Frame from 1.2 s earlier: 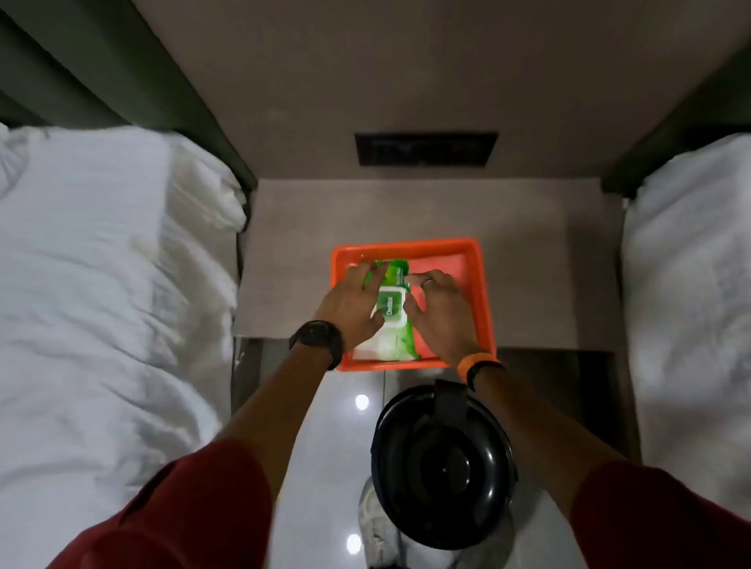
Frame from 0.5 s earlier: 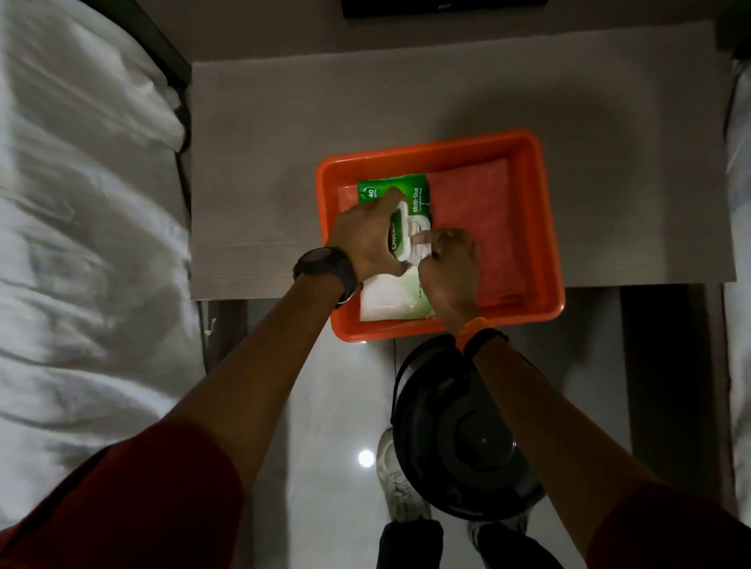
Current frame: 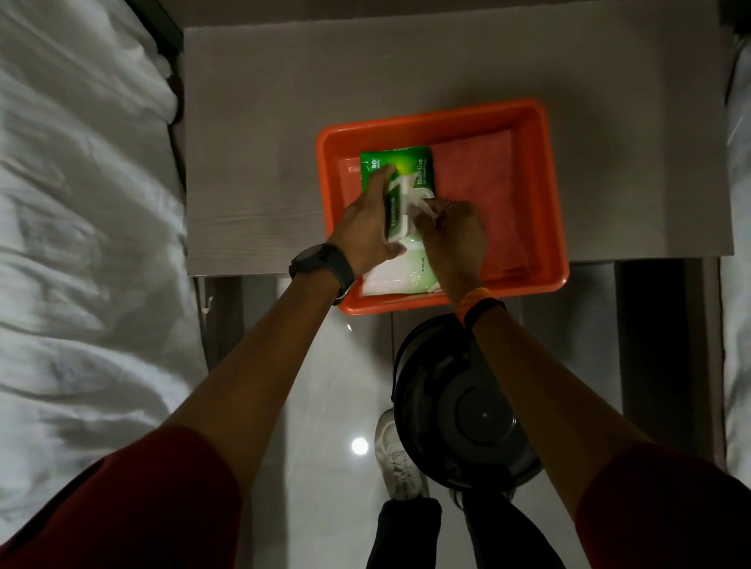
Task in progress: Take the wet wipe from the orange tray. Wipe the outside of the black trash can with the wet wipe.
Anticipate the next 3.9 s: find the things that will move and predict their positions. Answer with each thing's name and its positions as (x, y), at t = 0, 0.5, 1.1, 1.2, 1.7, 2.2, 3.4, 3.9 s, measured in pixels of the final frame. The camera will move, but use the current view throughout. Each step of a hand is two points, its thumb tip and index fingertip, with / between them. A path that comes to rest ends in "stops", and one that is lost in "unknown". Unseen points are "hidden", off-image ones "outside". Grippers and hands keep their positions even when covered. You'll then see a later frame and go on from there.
white wet wipe: (418, 206) (572, 272) (622, 414) (622, 414) (618, 398) (533, 380) (558, 350) (557, 359)
black pedal trash can: (472, 406) (472, 406) (472, 406) (472, 406) (469, 412) (484, 394) (475, 387) (483, 390)
green Dettol wipes pack: (399, 221) (401, 212) (374, 215) stops
left hand: (404, 252)/(388, 172) (431, 259)/(412, 221) (587, 349)/(586, 347) (568, 372)/(564, 358) (532, 442)/(531, 404) (486, 449)/(473, 415) (489, 365)/(461, 348) (513, 354)/(511, 350)
right hand: (415, 206)/(414, 214) (583, 288)/(585, 294) (640, 420)/(637, 401) (640, 416)/(638, 399) (629, 398)/(624, 393) (516, 407)/(516, 370) (553, 358)/(543, 340) (552, 362)/(548, 343)

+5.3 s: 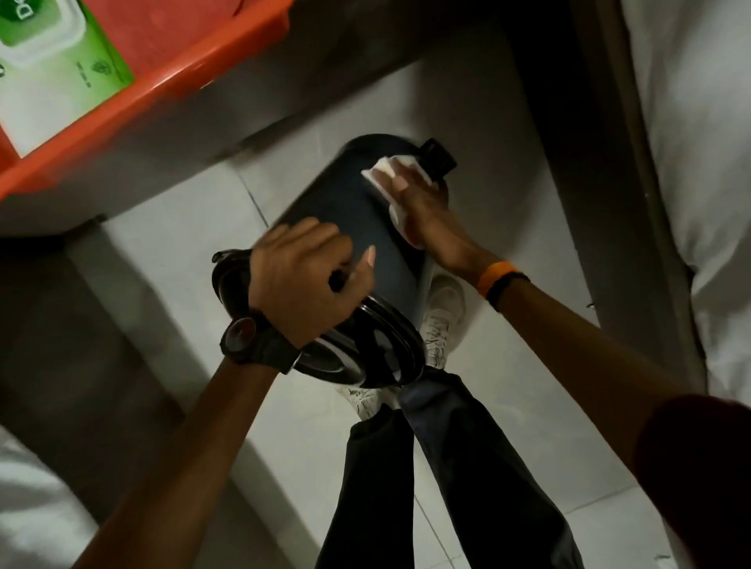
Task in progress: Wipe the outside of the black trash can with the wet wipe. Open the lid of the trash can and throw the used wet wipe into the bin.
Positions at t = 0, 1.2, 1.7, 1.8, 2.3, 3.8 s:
white wet wipe: (397, 188) (405, 204) (406, 238) (450, 197) (456, 222) (444, 335)
black pedal trash can: (338, 260) (339, 312) (362, 291) (355, 285) (358, 285) (324, 272)
left hand: (357, 234)/(328, 270) (358, 248)/(348, 270) (304, 210)/(277, 246) (285, 203)/(264, 238) (291, 189)/(267, 231) (368, 384)/(377, 305)
right hand: (388, 209)/(377, 177) (409, 202)/(409, 196) (420, 274)/(396, 240) (449, 217)/(438, 190) (449, 243)/(446, 208) (449, 317)/(440, 308)

